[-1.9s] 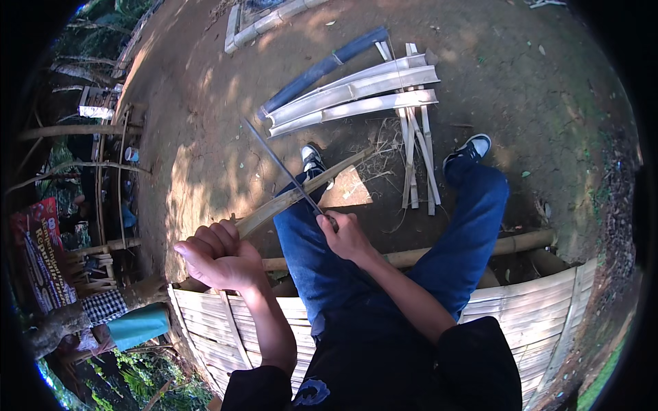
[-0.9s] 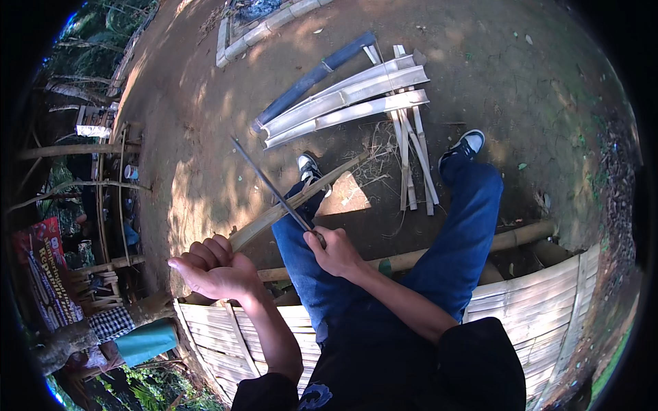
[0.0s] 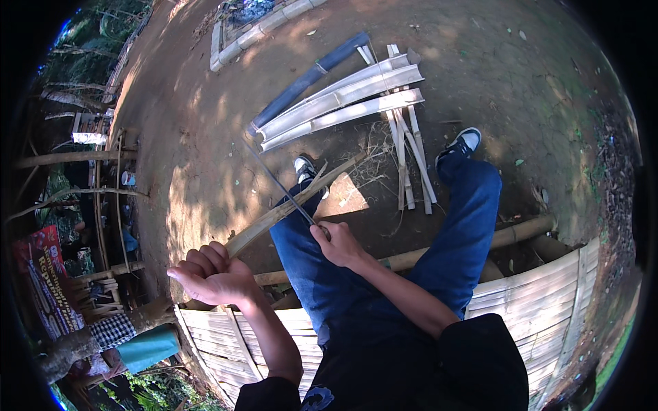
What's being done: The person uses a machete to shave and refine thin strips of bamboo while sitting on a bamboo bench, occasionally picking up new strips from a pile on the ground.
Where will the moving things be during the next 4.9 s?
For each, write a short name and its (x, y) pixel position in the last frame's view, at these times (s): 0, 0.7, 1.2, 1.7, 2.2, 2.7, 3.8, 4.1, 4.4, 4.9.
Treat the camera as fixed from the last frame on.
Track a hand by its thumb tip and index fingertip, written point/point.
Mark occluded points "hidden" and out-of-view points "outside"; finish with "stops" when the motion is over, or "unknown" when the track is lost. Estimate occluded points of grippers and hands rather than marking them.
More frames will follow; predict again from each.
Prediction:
machete: (287, 192) (300, 183) (304, 192) (307, 189) (344, 189) (295, 192) (277, 220) (334, 189) (328, 198) (251, 225)
thin bamboo strip: (281, 211) (288, 212) (290, 215) (289, 214) (290, 214) (276, 210) (238, 244) (240, 233) (259, 225) (263, 221)
left hand: (164, 269)/(203, 281) (169, 279)/(206, 290) (171, 282)/(208, 294) (174, 279)/(209, 294) (167, 281)/(202, 295) (160, 272)/(193, 286) (188, 276)/(220, 287) (169, 268)/(197, 278) (169, 274)/(196, 287) (175, 277)/(207, 284)
right hand: (310, 227)/(320, 237) (322, 215)/(329, 225) (320, 219)/(329, 230) (322, 217)/(330, 229) (347, 205)/(352, 222) (318, 220)/(324, 225) (308, 255)/(317, 257) (342, 209)/(350, 227) (333, 212)/(340, 229) (293, 265)/(300, 265)

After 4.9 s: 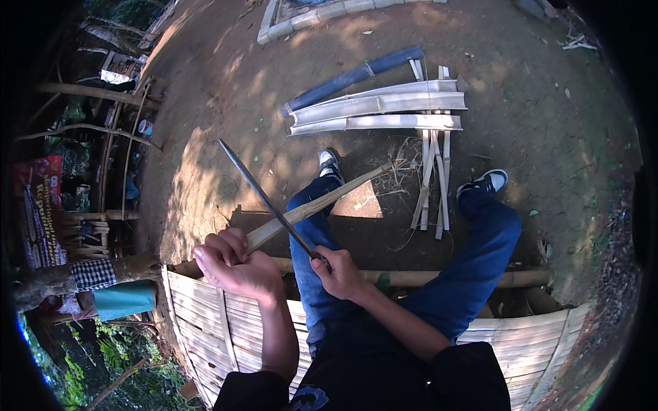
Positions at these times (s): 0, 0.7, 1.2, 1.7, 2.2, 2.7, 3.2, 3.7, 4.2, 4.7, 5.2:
machete: (276, 211) (274, 215) (262, 228) (261, 224) (280, 211) (326, 192) (331, 195) (344, 195) (316, 198) (335, 199) (327, 190)
thin bamboo strip: (301, 213) (314, 220) (304, 220) (313, 222) (324, 222) (315, 217) (316, 218) (308, 218) (303, 219) (309, 219) (296, 225)
left hand: (191, 249)/(224, 264) (188, 249)/(221, 281) (180, 243)/(209, 274) (187, 248)/(221, 277) (193, 249)/(230, 280) (181, 244)/(214, 271) (180, 251)/(212, 276) (179, 251)/(207, 275) (173, 250)/(207, 272) (175, 249)/(212, 272) (183, 255)/(225, 275)
right hand: (310, 261)/(315, 263) (314, 263)/(323, 262) (302, 269)/(311, 264) (305, 270)/(317, 268) (324, 250)/(330, 252) (340, 222)/(346, 236) (340, 225)/(345, 236) (350, 217)/(352, 230) (335, 228)/(342, 240) (343, 222)/(348, 232) (343, 224)/(349, 231)

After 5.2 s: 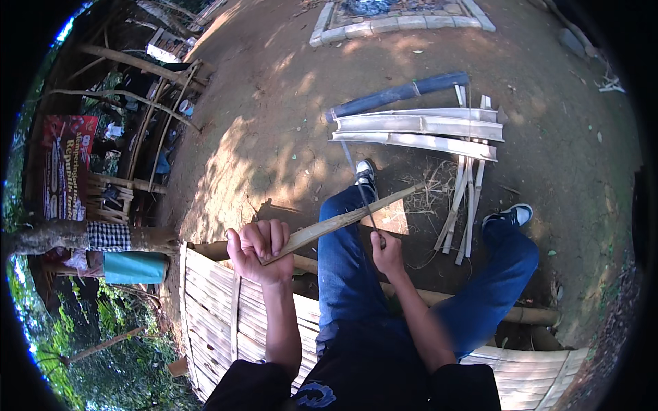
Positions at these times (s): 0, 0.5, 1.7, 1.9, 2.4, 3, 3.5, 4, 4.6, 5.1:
machete: (363, 197) (358, 195) (343, 170) (394, 188) (326, 167) (370, 175) (373, 183) (344, 177) (365, 174) (383, 183)
thin bamboo strip: (337, 221) (333, 212) (334, 177) (338, 179) (335, 172) (333, 171) (340, 169) (332, 170) (326, 165) (324, 164)
left hand: (222, 229)/(260, 256) (208, 228)/(250, 245) (193, 164)/(210, 192) (196, 169)/(215, 196) (195, 152)/(212, 183) (199, 154)/(214, 181) (209, 154)/(225, 167) (201, 151)/(219, 169) (210, 159)/(230, 174) (213, 162)/(235, 175)
right hand: (373, 231)/(376, 240) (368, 232)/(370, 236) (356, 200)/(361, 210) (393, 206)/(393, 220) (347, 201)/(351, 209) (373, 199)/(376, 211) (376, 200)/(379, 212) (359, 204)/(363, 212) (372, 199)/(375, 212) (388, 202)/(391, 217)

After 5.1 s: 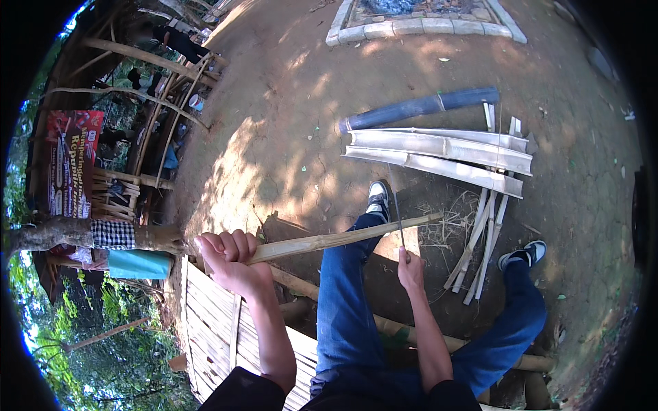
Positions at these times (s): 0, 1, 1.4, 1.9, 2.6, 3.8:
machete: (399, 224) (348, 214) (350, 209) (388, 212) (373, 200) (369, 213)
thin bamboo strip: (329, 240) (336, 237) (341, 232) (346, 226) (348, 223) (340, 216)
left hand: (192, 239)/(219, 253) (187, 236)/(211, 252) (184, 225)/(207, 246) (182, 215)/(200, 237) (183, 207)/(198, 231) (158, 197)/(185, 210)
right hand: (402, 247)/(403, 261) (368, 252)/(375, 257) (368, 246)/(373, 256) (392, 238)/(394, 253) (384, 234)/(389, 244) (385, 242)/(388, 246)

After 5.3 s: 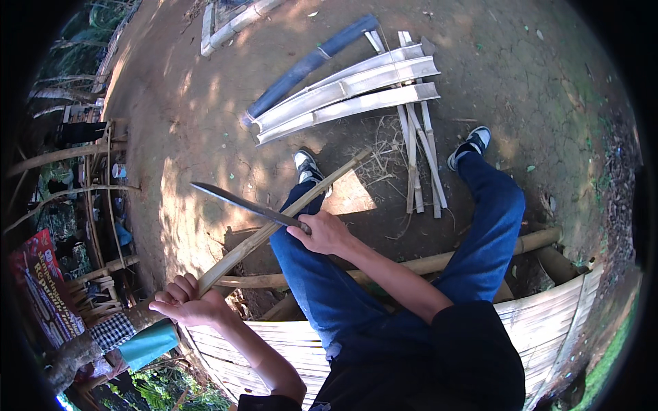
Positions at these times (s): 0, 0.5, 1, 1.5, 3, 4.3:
machete: (254, 208) (337, 184) (330, 187) (354, 188) (332, 230) (320, 240)
thin bamboo strip: (271, 227) (284, 234) (285, 239) (291, 241) (303, 334) (287, 348)
left hand: (146, 306)/(175, 307) (161, 320)/(191, 320) (169, 323)/(195, 323) (174, 326)/(202, 329) (264, 382)/(296, 369) (261, 350)/(261, 359)
right hand: (295, 225)/(312, 230) (348, 201)/(357, 216) (340, 212)/(352, 225) (358, 207)/(366, 224) (355, 263)/(365, 268) (357, 267)/(368, 273)

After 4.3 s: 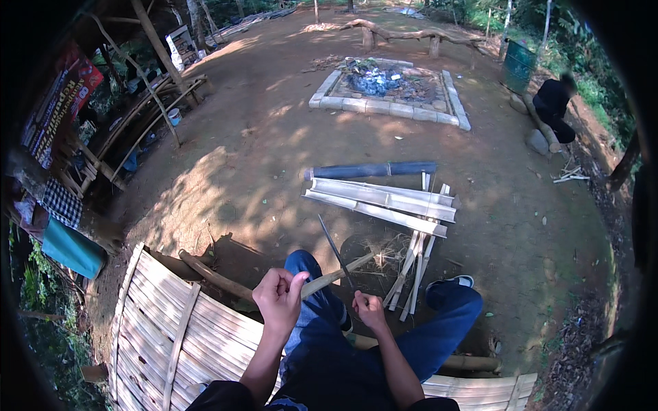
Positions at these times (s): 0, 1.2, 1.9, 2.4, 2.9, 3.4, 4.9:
machete: (341, 263) (340, 263) (340, 250) (333, 253) (339, 250) (352, 253) (354, 249)
thin bamboo strip: (327, 279) (329, 274) (345, 260) (335, 255) (323, 249) (339, 259) (360, 250)
left hand: (305, 272)/(290, 284) (306, 286)/(303, 279) (312, 267)/(312, 262) (296, 260)/(295, 257) (293, 247)/(292, 240) (321, 260)/(318, 255) (343, 249)/(335, 244)
right hand: (356, 293)/(356, 306) (352, 296)/(352, 308) (349, 280)/(350, 290) (342, 282)/(342, 294) (347, 281)/(348, 292) (356, 279)/(352, 296) (356, 277)/(351, 292)

